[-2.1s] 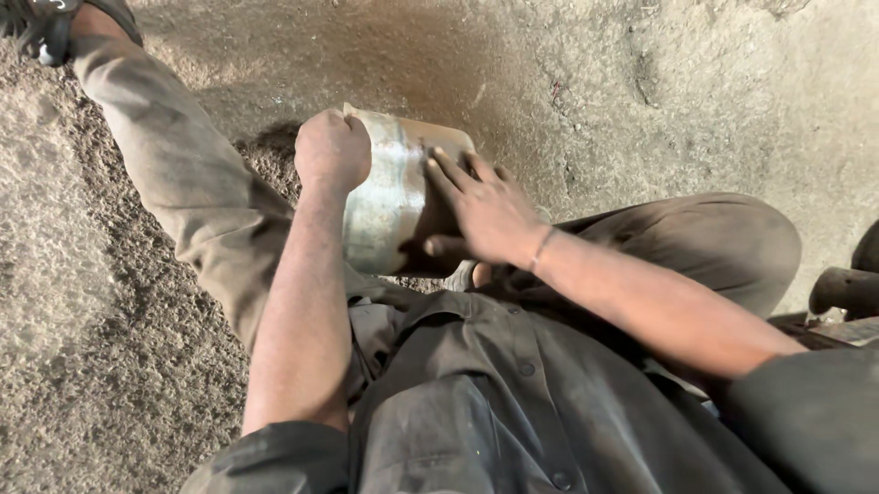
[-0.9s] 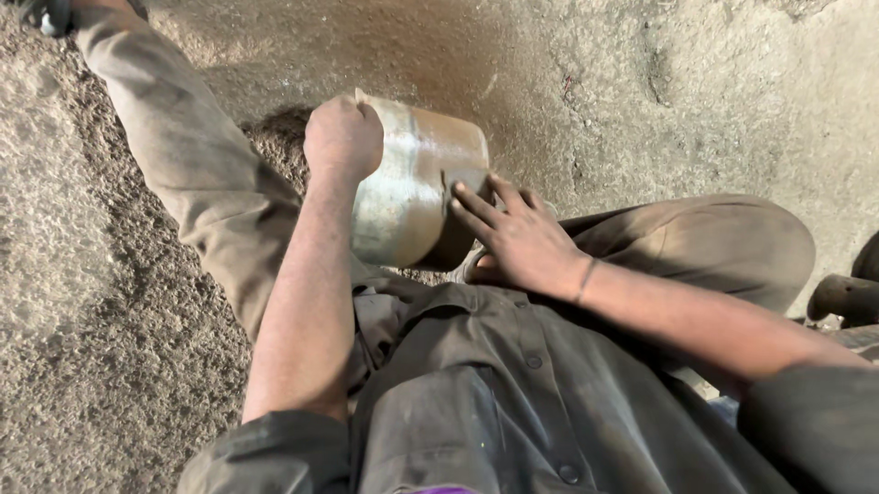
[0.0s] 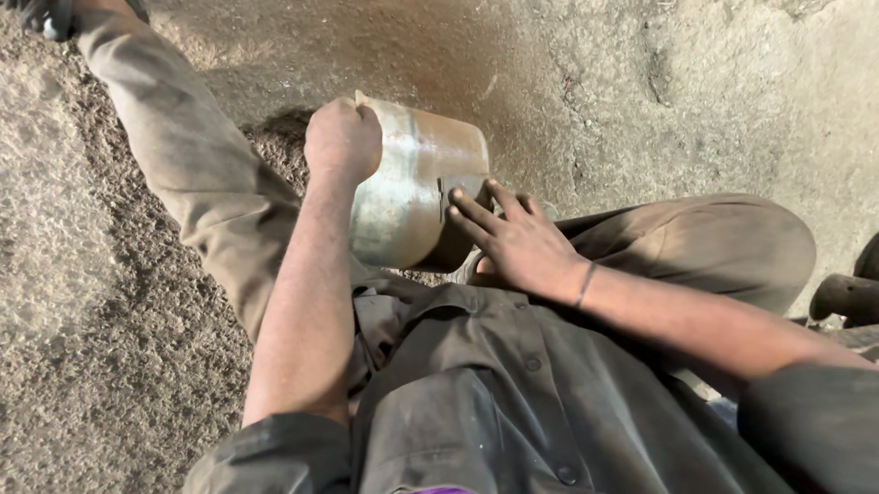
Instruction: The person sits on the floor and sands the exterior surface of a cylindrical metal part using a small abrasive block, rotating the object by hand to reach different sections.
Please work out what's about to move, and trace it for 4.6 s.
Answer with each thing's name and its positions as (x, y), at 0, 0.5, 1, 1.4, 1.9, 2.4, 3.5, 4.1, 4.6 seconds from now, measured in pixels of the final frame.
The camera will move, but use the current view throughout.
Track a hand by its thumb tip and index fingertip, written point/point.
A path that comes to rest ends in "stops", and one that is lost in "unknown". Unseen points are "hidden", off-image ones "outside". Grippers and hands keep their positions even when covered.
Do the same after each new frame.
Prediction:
folded piece of sandpaper: (463, 195) (460, 182) (456, 170) (463, 182) (464, 173) (469, 162) (461, 141) (467, 175) (457, 190)
right hand: (473, 267)/(439, 195) (481, 241)/(445, 184) (443, 260)/(441, 173) (477, 236)/(442, 178) (462, 277)/(457, 187) (455, 268)/(462, 173) (437, 234)/(455, 147) (448, 281)/(454, 183) (449, 290)/(450, 203)

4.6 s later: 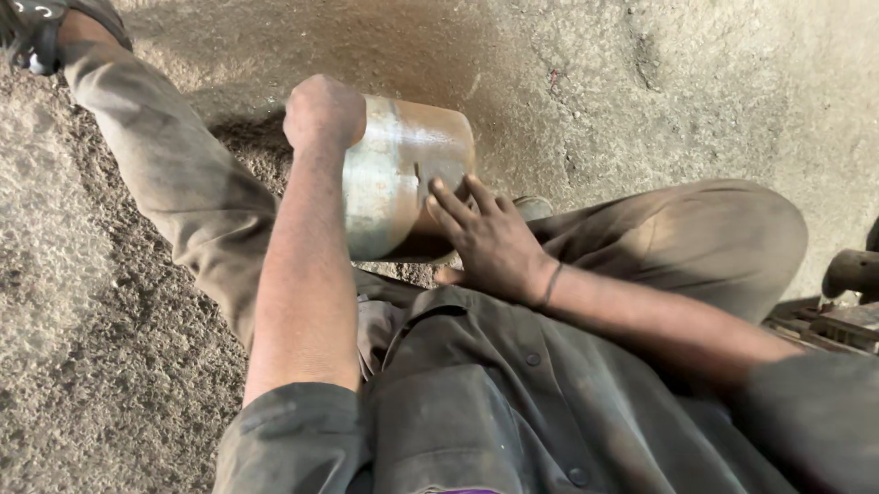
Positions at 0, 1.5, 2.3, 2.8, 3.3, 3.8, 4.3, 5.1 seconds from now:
folded piece of sandpaper: (441, 180) (418, 161) (429, 177) (432, 171) (428, 167) (432, 163) (435, 169) (447, 152)
left hand: (341, 94)/(334, 111) (336, 98)/(333, 107) (329, 102)/(326, 113) (325, 103)/(324, 118) stops
right hand: (440, 279)/(435, 194) (409, 268)/(412, 180) (423, 288)/(422, 193) (421, 281)/(420, 183) (431, 279)/(425, 188) (428, 273)/(431, 181) (430, 276)/(429, 187) (435, 262)/(436, 159)

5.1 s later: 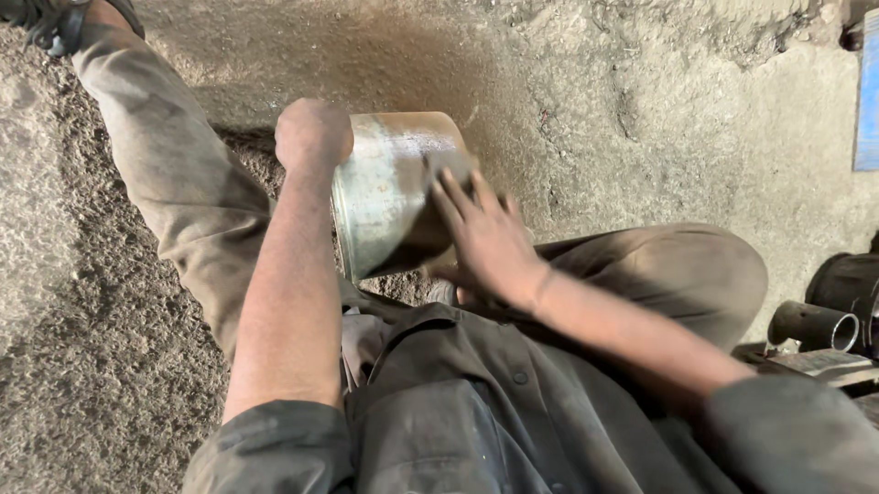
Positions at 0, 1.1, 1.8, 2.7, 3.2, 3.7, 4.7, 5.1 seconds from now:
folded piece of sandpaper: (448, 169) (446, 176) (420, 136) (394, 137) (418, 138) (439, 131) (450, 133) (448, 134)
left hand: (330, 114)/(325, 126) (323, 114)/(316, 129) (329, 115)/(318, 128) (329, 115)/(316, 132) (322, 125)/(313, 136) (320, 115)/(311, 129) (318, 147)/(314, 151) (337, 147)/(331, 153)
right hand: (427, 274)/(436, 174) (420, 282)/(435, 186) (391, 234)/(413, 141) (369, 228)/(392, 139) (386, 228)/(415, 142) (398, 229)/(427, 139) (410, 221)/(429, 144) (425, 199)/(430, 144)

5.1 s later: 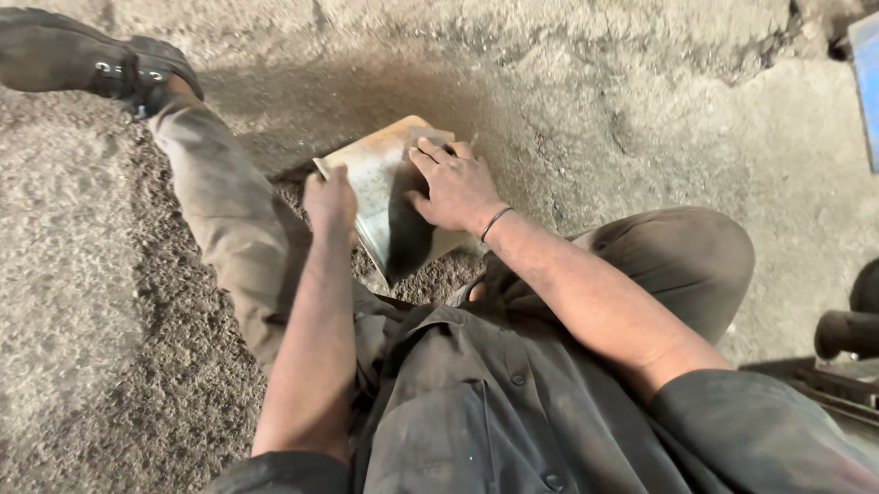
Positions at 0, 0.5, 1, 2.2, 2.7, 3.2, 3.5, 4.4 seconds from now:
rusty metal cylinder: (393, 200) (403, 221) (378, 190) (381, 183) (378, 203) (371, 201) (379, 201) (390, 200)
folded piece of sandpaper: (430, 143) (450, 148) (426, 112) (445, 131) (432, 152) (422, 127) (427, 148) (445, 164)
grey cloth rag: hidden hidden hidden hidden (302, 332) (339, 238) (325, 249) (384, 129)
left hand: (339, 164)/(336, 171) (367, 199)/(353, 204) (343, 183)/(307, 171) (393, 115)/(361, 89) (281, 365)/(280, 333) (340, 252)/(319, 236) (309, 256)/(296, 279) (390, 129)/(366, 127)
right hand: (414, 200)/(416, 152) (463, 161)/(457, 150) (456, 122)/(446, 109) (462, 125)/(443, 122) (448, 154)/(436, 148) (443, 134)/(432, 127) (449, 155)/(439, 143) (464, 161)/(450, 151)

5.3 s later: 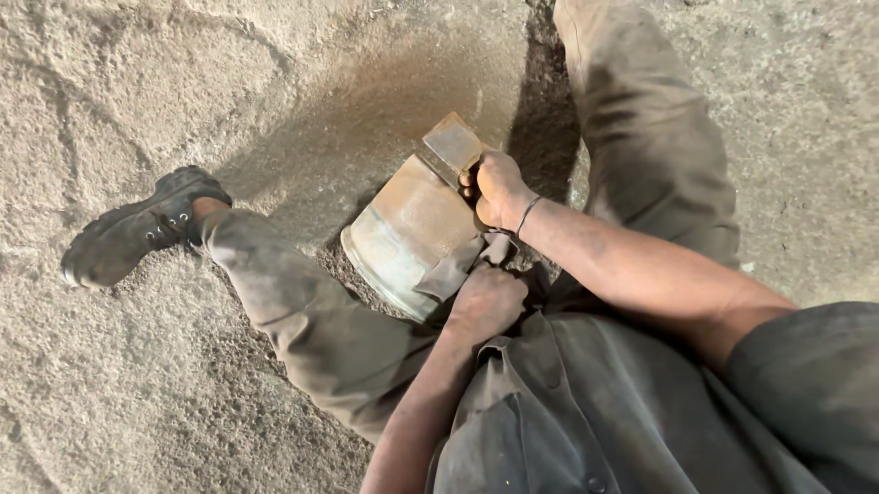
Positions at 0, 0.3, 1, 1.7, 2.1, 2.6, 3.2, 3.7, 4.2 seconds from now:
rusty metal cylinder: (418, 239) (398, 229) stops
folded piece of sandpaper: (455, 143) (466, 146) (472, 150) (454, 80) (447, 134) (354, 150) (407, 137) (450, 126) (431, 140)
grey cloth rag: (464, 266) (441, 275) (399, 269) (397, 271) (398, 271) (449, 224) (445, 279) hidden hidden
left hand: (521, 301)/(514, 299) (493, 288)/(484, 296) (451, 274)/(440, 279) (451, 275)/(441, 278) (450, 273)/(444, 275) (545, 220)/(526, 209) (427, 173)/(416, 174) (378, 369)/(370, 374) (422, 199)/(394, 190)
right hand: (473, 153)/(466, 157) (489, 164)/(484, 151) (468, 135)/(455, 128) (485, 75)/(471, 74) (464, 135)/(461, 136) (397, 164)/(404, 165) (415, 186)/(411, 181) (467, 118)/(465, 108) (431, 120)/(431, 108)

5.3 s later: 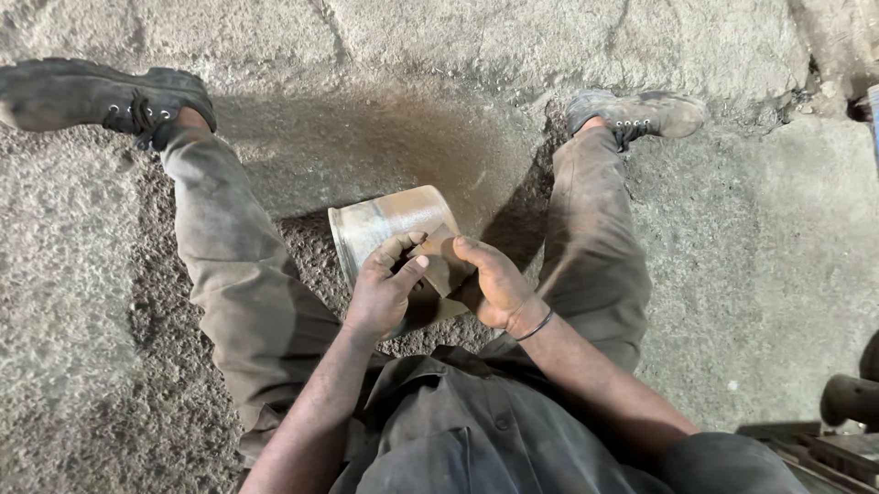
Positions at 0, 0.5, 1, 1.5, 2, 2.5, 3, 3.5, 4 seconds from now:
folded piece of sandpaper: (442, 259) (448, 271) (447, 271) (442, 262) (432, 261) (455, 240) (437, 236) (431, 260) (435, 257)
left hand: (423, 260)/(426, 242) (426, 269)/(427, 261) (436, 286)/(439, 259) (438, 277)/(435, 250) (429, 277)/(426, 244) (370, 227)/(353, 208) (370, 215)/(345, 218) stops
right hand: (457, 240)/(434, 242) (474, 251)/(430, 261) (460, 262)/(445, 262) (447, 278)/(446, 262) (435, 285)/(433, 274) (457, 256)/(454, 242) (430, 241)/(434, 240) (423, 254)/(430, 250) (431, 261)/(434, 260)

